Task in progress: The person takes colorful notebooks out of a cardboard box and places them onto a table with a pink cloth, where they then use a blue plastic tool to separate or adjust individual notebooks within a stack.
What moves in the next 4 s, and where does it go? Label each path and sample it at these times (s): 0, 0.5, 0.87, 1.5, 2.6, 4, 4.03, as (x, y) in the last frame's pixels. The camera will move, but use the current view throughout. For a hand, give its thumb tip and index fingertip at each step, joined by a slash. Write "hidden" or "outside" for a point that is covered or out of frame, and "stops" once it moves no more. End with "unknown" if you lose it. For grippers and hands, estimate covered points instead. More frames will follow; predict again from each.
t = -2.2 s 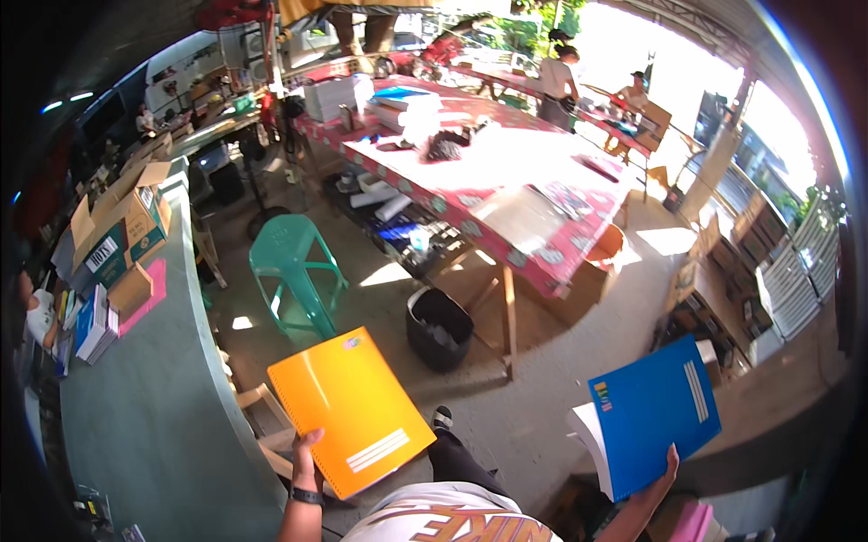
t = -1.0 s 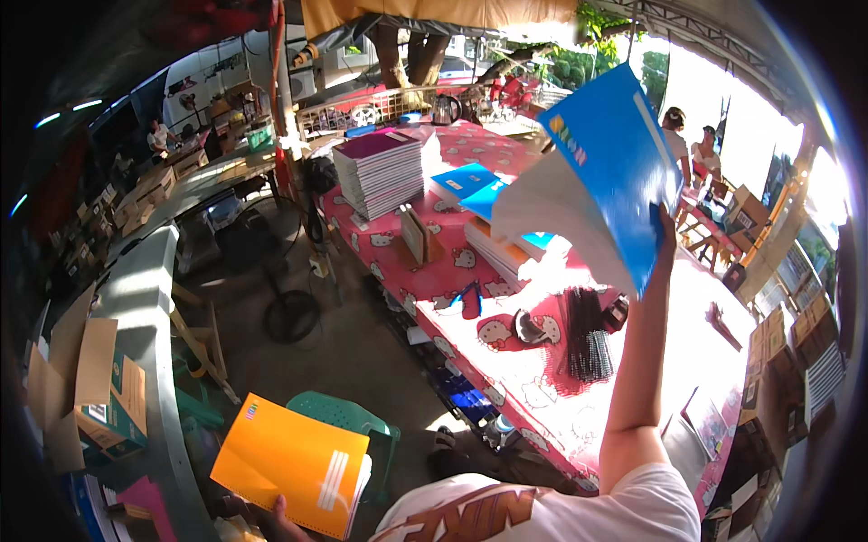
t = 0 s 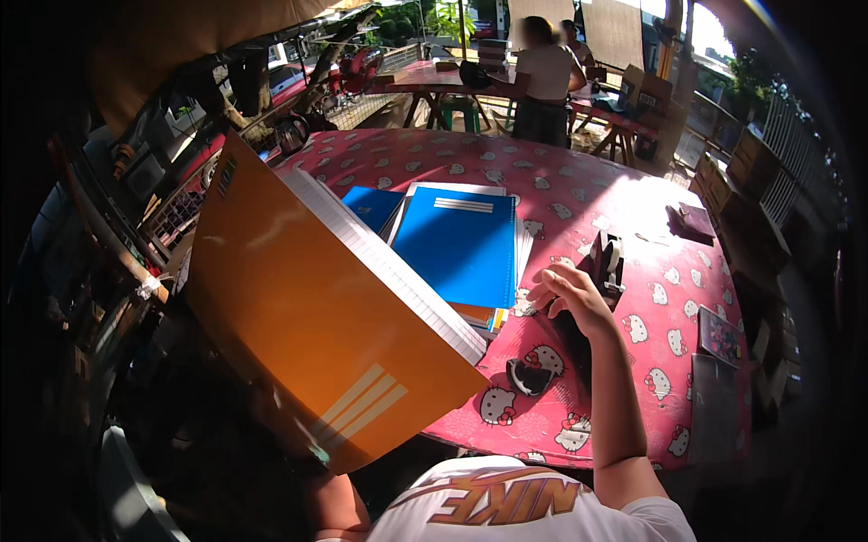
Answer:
stack of notebooks with orange top cover: (325, 305) (305, 314) (321, 293) (456, 219) (456, 228) stops
left hand: (255, 392)/(275, 358) (243, 370)/(261, 342) (255, 365)/(269, 344) (431, 169)/(443, 168) (329, 455)/(337, 454) (424, 454)/(405, 443) (417, 458)/(397, 448)
right hand: (544, 271)/(537, 278) (487, 302)/(480, 269) (448, 257)/(400, 267) (435, 286)/(436, 261) (441, 431)/(428, 417) (440, 427)/(433, 410) (437, 427)/(430, 411)

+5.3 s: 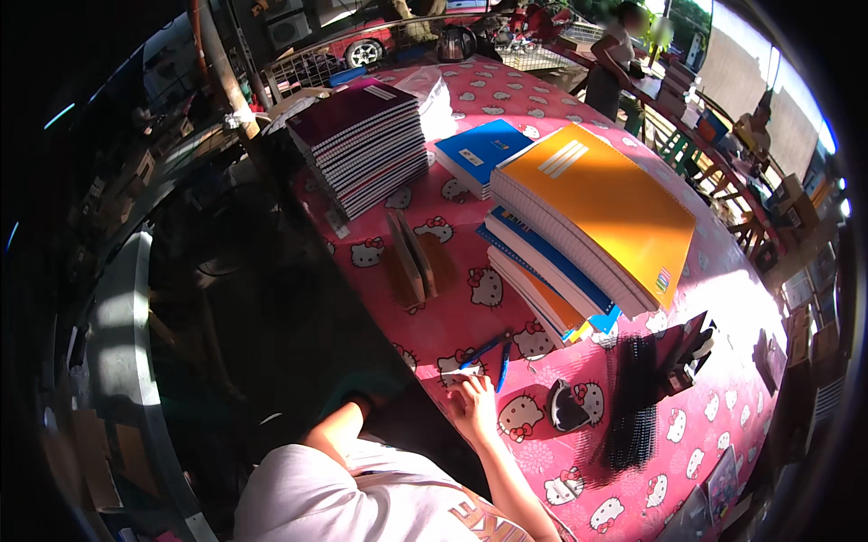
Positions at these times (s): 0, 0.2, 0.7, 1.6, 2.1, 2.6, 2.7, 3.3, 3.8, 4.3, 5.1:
wooden notebook holder: (415, 262) (415, 262) (403, 264) (417, 295) (429, 322) (451, 348) (449, 347) (450, 343) (448, 342) (452, 354) (468, 359)
blue-handled pliers: (495, 355) (495, 355) (495, 355) (497, 350) (559, 469) (575, 454) (578, 445) (578, 437) (576, 436) (577, 448) (555, 440)
left hand: (387, 400)/(392, 386) (358, 324)/(359, 313) (392, 232)/(393, 216) (408, 293)/(418, 262) (423, 310)/(429, 291) (436, 329)/(442, 312) (432, 326)/(439, 309) (435, 320)/(445, 299) (435, 317)/(444, 295) (431, 321)/(441, 302) (461, 355)/(466, 329)
right hand: (454, 399)/(452, 390) (458, 394)/(456, 386) (478, 394)/(479, 388) (485, 358)/(519, 355) (552, 472)/(568, 473) (572, 454)/(587, 462) (570, 450)/(585, 456) (574, 443)/(586, 448) (560, 428)/(583, 442) (556, 434)/(576, 443) (667, 378)/(678, 368)

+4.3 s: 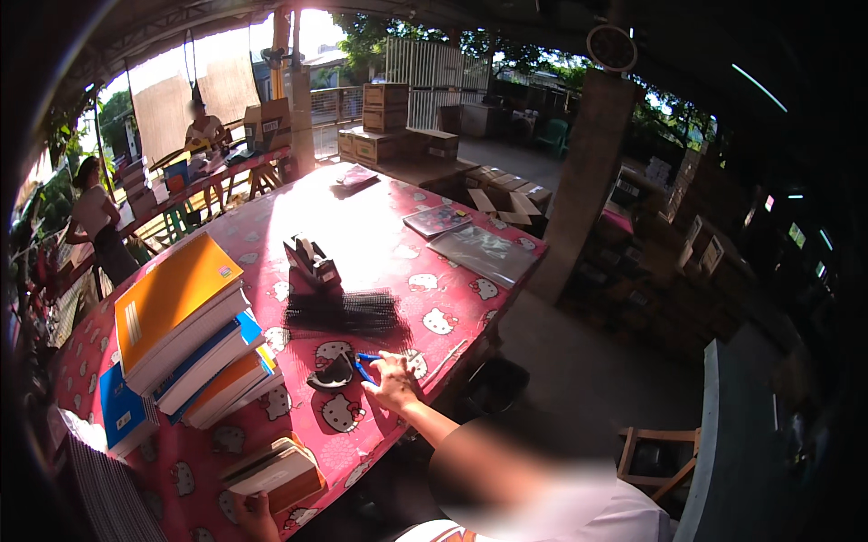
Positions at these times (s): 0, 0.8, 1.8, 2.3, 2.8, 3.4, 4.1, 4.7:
left hand: (257, 500)/(239, 489) (283, 473)/(257, 465) (132, 363)/(127, 353) (140, 385)/(119, 367) (130, 366)/(118, 359) (122, 344)/(115, 352) (125, 350)/(112, 339) (109, 352)/(110, 340)
right hand: (357, 386)/(366, 367) (285, 281)/(283, 272) (203, 295)/(195, 269) (166, 345)/(157, 333) (164, 337)/(163, 325) (161, 331)/(164, 316) stops

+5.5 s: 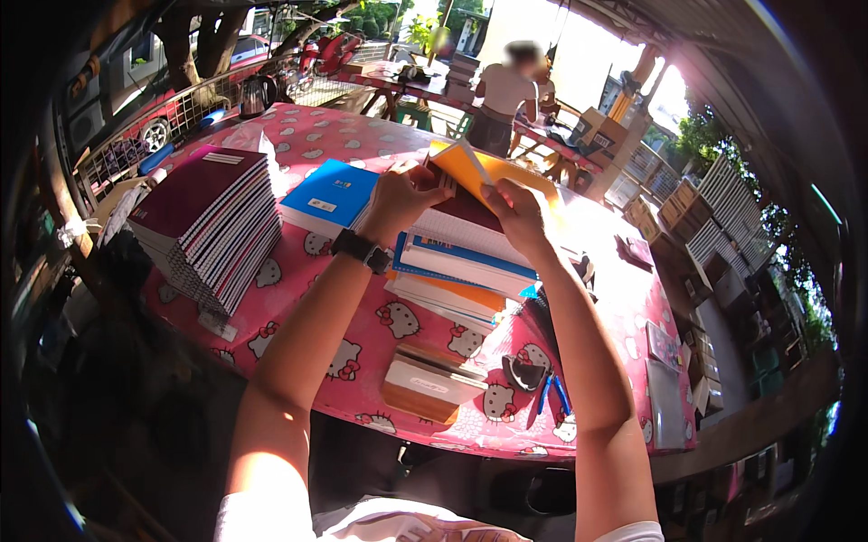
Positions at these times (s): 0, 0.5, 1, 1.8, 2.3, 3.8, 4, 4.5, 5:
orange notebook: (486, 171) (612, 174) (683, 256) (635, 405) (645, 189) (524, 213) stops
purple notebook: (461, 203) (461, 203) (461, 203) (504, 194) (396, 84) (502, 322) (496, 325) (501, 340) (461, 355)
left hand: (449, 194)/(431, 187) (482, 240)/(492, 216) (503, 250)/(508, 216) (571, 235)/(570, 233) (398, 16)/outside (437, 301)/(432, 269) (432, 305)/(430, 278) (446, 319)/(447, 290) (395, 329)/(382, 297)
right hand: (488, 190)/(494, 191) (658, 167)/(646, 166) (745, 281)/(737, 268) (688, 433)/(675, 427) (648, 217)/(653, 215) (515, 387)/(520, 378) (513, 385)/(518, 379) (499, 400)/(503, 394) (547, 387)/(562, 346)

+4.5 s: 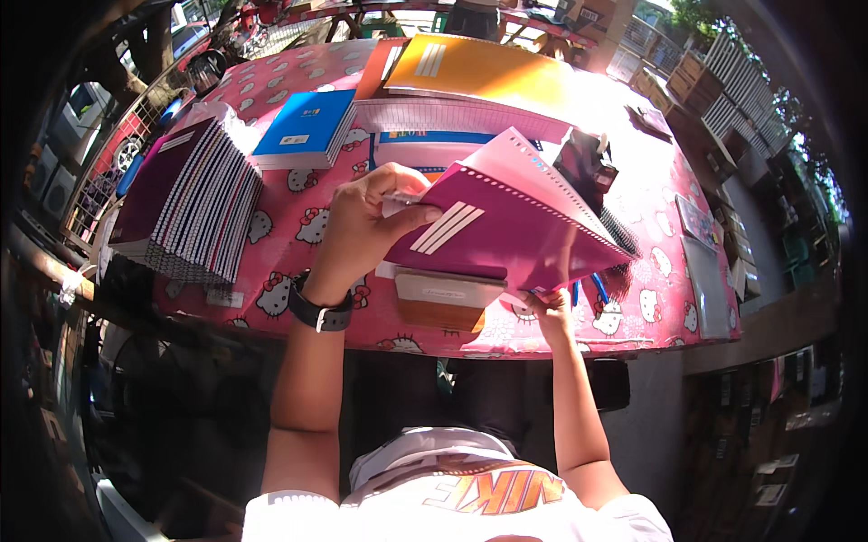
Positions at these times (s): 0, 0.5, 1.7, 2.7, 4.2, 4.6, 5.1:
purple notebook: (509, 228) (463, 255) (414, 271) (413, 263) (412, 255) (409, 264) (405, 259)
black spiral binding coil: hidden hidden hidden hidden (551, 312) (550, 336) (555, 340)
left hand: (429, 217)/(421, 185) (376, 244)/(358, 213) (314, 217)/(328, 213) (514, 313)/(510, 272) (512, 300)/(511, 289) (515, 319)/(518, 303) (515, 314)/(515, 300)
right hand: (524, 296)/(528, 288) (570, 277)/(580, 225) (467, 320)/(473, 283) (645, 222)/(641, 198) (544, 315)/(534, 283) (567, 267)/(587, 260) (526, 274)/(549, 248)

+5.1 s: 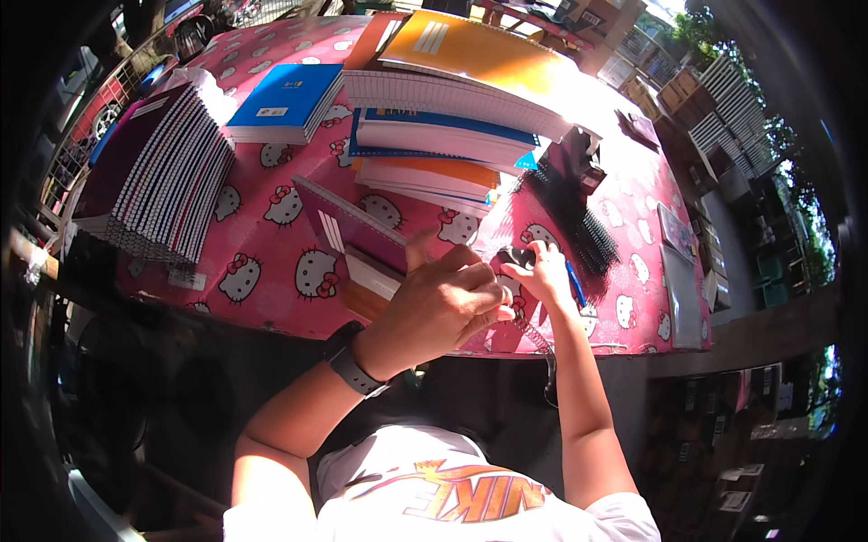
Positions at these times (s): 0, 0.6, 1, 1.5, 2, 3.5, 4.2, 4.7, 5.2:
purple notebook: (382, 247) (371, 243) (404, 262) (424, 266) (415, 259) (440, 273) (435, 281) (433, 279) (465, 268)
small black curved tool: (517, 259) (516, 286) (497, 276) (482, 248) (457, 238) (460, 218) (436, 197) (416, 192) (514, 217)
black spiral binding coil: (540, 346) (537, 334) (524, 318) (532, 301) (536, 315) (495, 276) (485, 281) (459, 268) (479, 241)
left hand: (499, 316)/(500, 301) (479, 302)/(463, 279) (469, 295)/(447, 266) (453, 271)/(437, 230) (427, 269)/(409, 219) (378, 230)/(368, 202) (357, 213)/(349, 179) (357, 214)/(354, 184) (399, 283)/(380, 249)
right hand: (504, 270)/(529, 244) (561, 282)/(512, 272) (526, 277)/(494, 268) (492, 245)/(486, 240) (471, 238)/(466, 227) (469, 222)/(446, 217) (440, 195)/(413, 198) (442, 170)/(402, 185) (507, 294)/(507, 267)

